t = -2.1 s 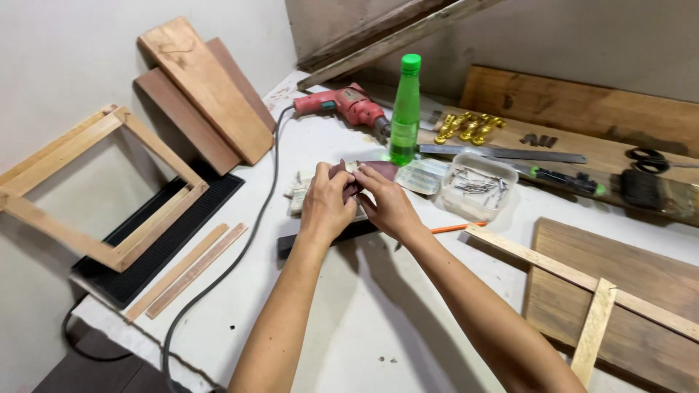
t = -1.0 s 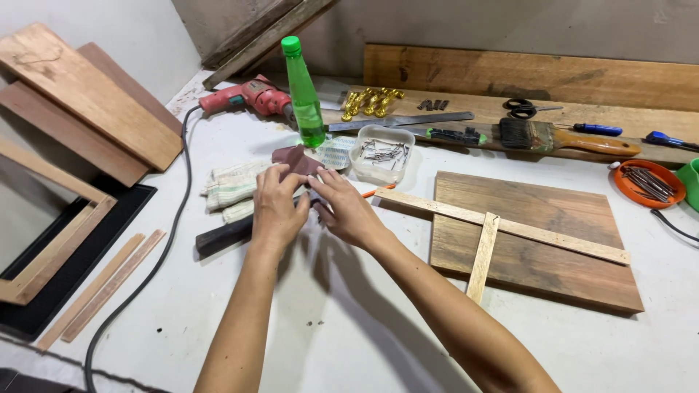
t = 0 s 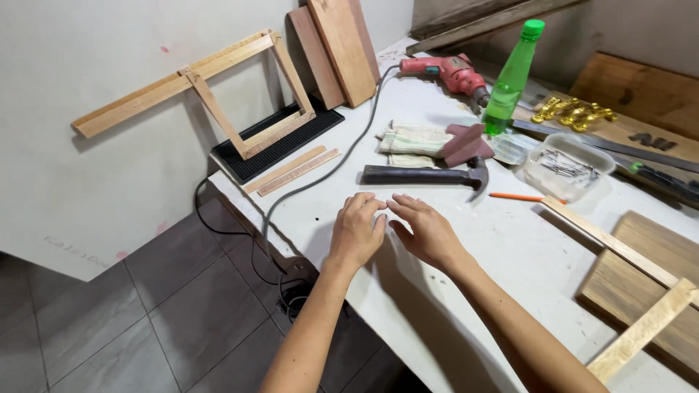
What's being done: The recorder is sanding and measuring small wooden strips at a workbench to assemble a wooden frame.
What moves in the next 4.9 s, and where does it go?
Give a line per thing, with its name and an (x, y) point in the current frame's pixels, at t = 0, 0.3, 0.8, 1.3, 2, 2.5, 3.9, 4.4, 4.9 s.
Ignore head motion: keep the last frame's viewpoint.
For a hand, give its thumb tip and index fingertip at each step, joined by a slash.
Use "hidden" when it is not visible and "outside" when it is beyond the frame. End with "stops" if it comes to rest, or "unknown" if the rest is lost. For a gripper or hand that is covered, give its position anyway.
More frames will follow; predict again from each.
short reddish-brown wooden strip: (298, 172) (298, 172) (311, 169) (314, 167) (480, 185) (659, 297) outside outside outside
T-shaped pale wooden frame piece: (684, 291) (684, 291) (684, 291) (684, 291) (684, 291) (684, 291) (684, 291) (695, 299) (652, 276)
left hand: (382, 217)/(383, 206) (335, 196)/(334, 188) (305, 177)/(303, 173) (309, 170)/(304, 165) (469, 189)/(473, 180) (635, 296)/(643, 285) outside outside outside
right hand: (396, 226)/(389, 203) (349, 200)/(339, 183) (325, 173)/(311, 168) (327, 167)/(315, 161) (497, 195)/(485, 179) (672, 324)/(667, 291) outside outside outside

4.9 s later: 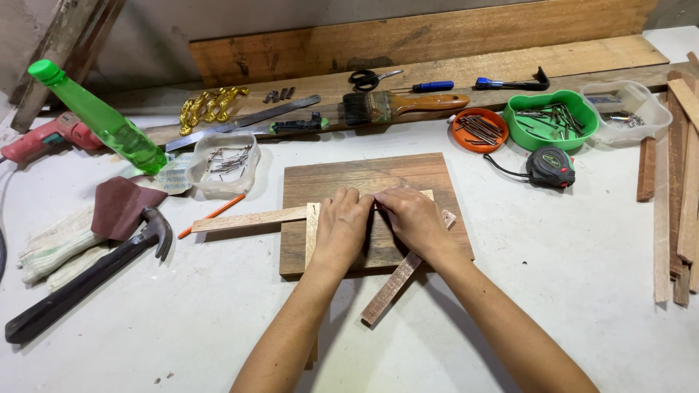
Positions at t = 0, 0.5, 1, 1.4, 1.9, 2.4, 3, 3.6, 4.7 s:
black tape measure: (550, 167) (550, 167) (550, 167) (550, 167) (549, 174) (553, 183) (475, 180) (375, 242) (354, 228)
orange pencil: (212, 215) (212, 215) (212, 215) (212, 215) (212, 215) (212, 215) (212, 215) (212, 215) (186, 219)
left hand: (359, 210)/(368, 200) (372, 208)/(377, 202) (423, 195)/(423, 188) (454, 189)/(457, 178) (526, 183)/(528, 175) (542, 194)/(564, 159) (479, 202)/(481, 149) (376, 263)/(364, 217) (212, 198)/(215, 194)
right hand: (384, 206)/(377, 197) (395, 207)/(390, 192) (440, 194)/(436, 179) (467, 191)/(466, 176) (542, 187)/(543, 169) (559, 200)/(572, 167) (496, 198)/(493, 161) (395, 255)/(375, 228) (233, 199)/(214, 194)

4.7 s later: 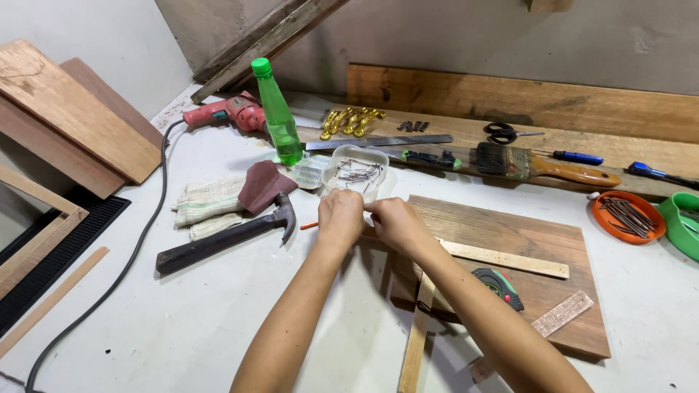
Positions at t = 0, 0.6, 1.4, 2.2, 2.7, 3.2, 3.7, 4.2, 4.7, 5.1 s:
T-shaped pale wooden frame piece: (436, 245) (436, 245) (436, 245) (436, 245) (436, 245) (436, 245) (436, 245) (448, 246) (471, 219) (488, 223)
black tape measure: (497, 289) (497, 289) (509, 313) (530, 316) (533, 316) (518, 317) (455, 294) (454, 275) (472, 243) (464, 239)
orange pencil: (325, 223) (331, 211) (468, 296) (497, 314) (502, 313) (488, 319) (427, 307) (427, 288) (446, 251) (437, 249)
left hand: (352, 211)/(354, 209) (357, 201)/(359, 203) (519, 349)/(512, 292) (560, 339)/(527, 308) (561, 337)/(528, 309) (546, 337)/(533, 306) (474, 310)/(457, 282) (473, 288)/(453, 267) (493, 254)/(469, 239) (481, 249)/(466, 232)
right hand: (376, 220)/(361, 210) (382, 218)/(369, 208) (540, 319)/(537, 292) (563, 320)/(552, 302) (558, 312)/(553, 298) (548, 313)/(536, 296) (499, 294)/(498, 272) (503, 265)/(491, 246) (512, 236)/(505, 221) (520, 269)/(513, 244)

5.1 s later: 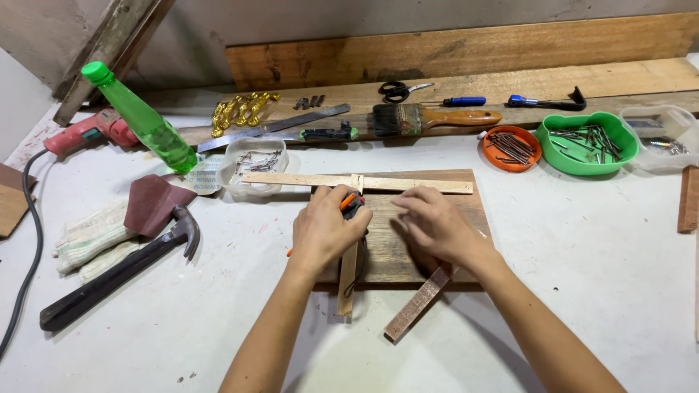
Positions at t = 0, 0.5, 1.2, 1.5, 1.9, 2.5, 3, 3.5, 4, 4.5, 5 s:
black tape measure: (352, 205) (339, 262) (357, 262) (365, 254) (363, 253) (363, 250) (369, 252) (367, 250) (361, 248) (355, 251) (351, 255)
orange pencil: (322, 224) (326, 262) (344, 260) (352, 253) (351, 251) (351, 248) (358, 248) (357, 247) (330, 256) (344, 250) (340, 255)
left hand: (363, 212)/(352, 198) (348, 268)/(341, 267) (366, 265)/(361, 271) (373, 258)/(368, 261) (373, 258)/(367, 257) (374, 257)/(368, 248) (379, 261)/(372, 253) (378, 261)/(372, 244) (370, 258)/(364, 242) (363, 265)/(361, 245) (360, 267)/(357, 250)
right hand: (407, 220)/(397, 198) (417, 311)/(407, 293) (423, 298)/(411, 276) (424, 306)/(409, 284) (424, 310)/(410, 285) (421, 305)/(406, 280) (417, 306)/(408, 284) (403, 235)/(399, 217) (384, 186)/(366, 175) (392, 223)/(386, 200) (414, 299)/(400, 282)

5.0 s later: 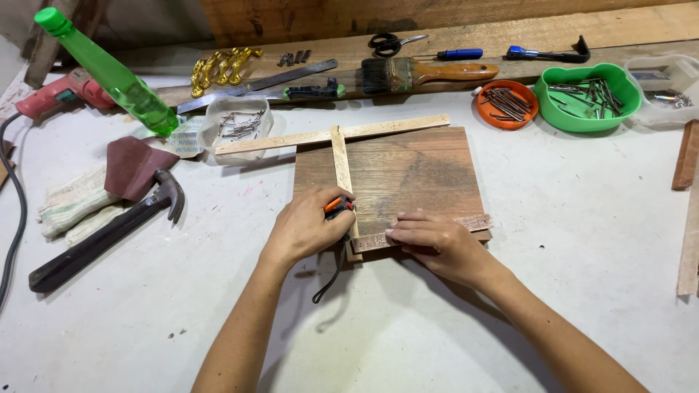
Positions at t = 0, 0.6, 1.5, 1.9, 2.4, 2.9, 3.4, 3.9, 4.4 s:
black tape measure: (339, 207) (339, 210) (351, 214) (374, 226) (391, 227) (399, 223) (395, 235) (421, 240) (428, 230)
orange pencil: (328, 207) (329, 209) (340, 212) (360, 220) (370, 220) (375, 216) (369, 219) (411, 232) (396, 237)
left hand: (347, 218)/(345, 203) (350, 219)/(344, 213) (360, 226)/(347, 226) (391, 240)/(369, 213) (409, 246)/(385, 222) (413, 241)/(398, 216) (406, 254)/(406, 232) (418, 264)/(443, 237) (417, 252)/(450, 241)
right hand: (402, 250)/(389, 234) (402, 258)/(388, 243) (397, 263)/(385, 243) (401, 233)/(392, 217) (414, 223)/(414, 216) (427, 215)/(432, 206) (485, 205)/(467, 207) (505, 228)/(494, 219) (495, 249)/(484, 229)

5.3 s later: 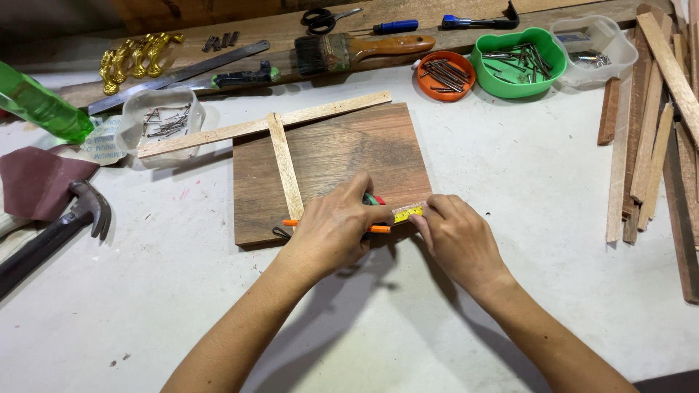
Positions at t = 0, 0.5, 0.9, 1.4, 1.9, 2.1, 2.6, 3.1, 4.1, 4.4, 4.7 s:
black tape measure: (370, 213) (335, 222) (293, 241) (280, 245) (280, 243) (280, 243) (280, 244) (282, 244) (287, 240) stops
orange pencil: (336, 226) (297, 240) (252, 263) (243, 268) (244, 266) (244, 266) (244, 266) (245, 266) (249, 263) stops
left hand: (365, 230)/(387, 221) (319, 249)/(350, 236) (284, 271)/(305, 254) (269, 280)/(297, 251) (270, 279)/(295, 255) (269, 274)/(295, 254) (268, 273)/(298, 246) (275, 271)/(295, 252) (286, 270)/(300, 240) (288, 268)/(298, 244) (282, 272)/(296, 245)
right hand: (413, 223)/(423, 213) (400, 229)/(433, 217) (398, 228)/(437, 224) (402, 222)/(424, 221) (399, 221)/(419, 217) (396, 224)/(421, 218) (368, 236)/(419, 223) (357, 236)/(418, 207) (362, 244)/(418, 217) (398, 226)/(422, 216) (403, 225)/(423, 219)

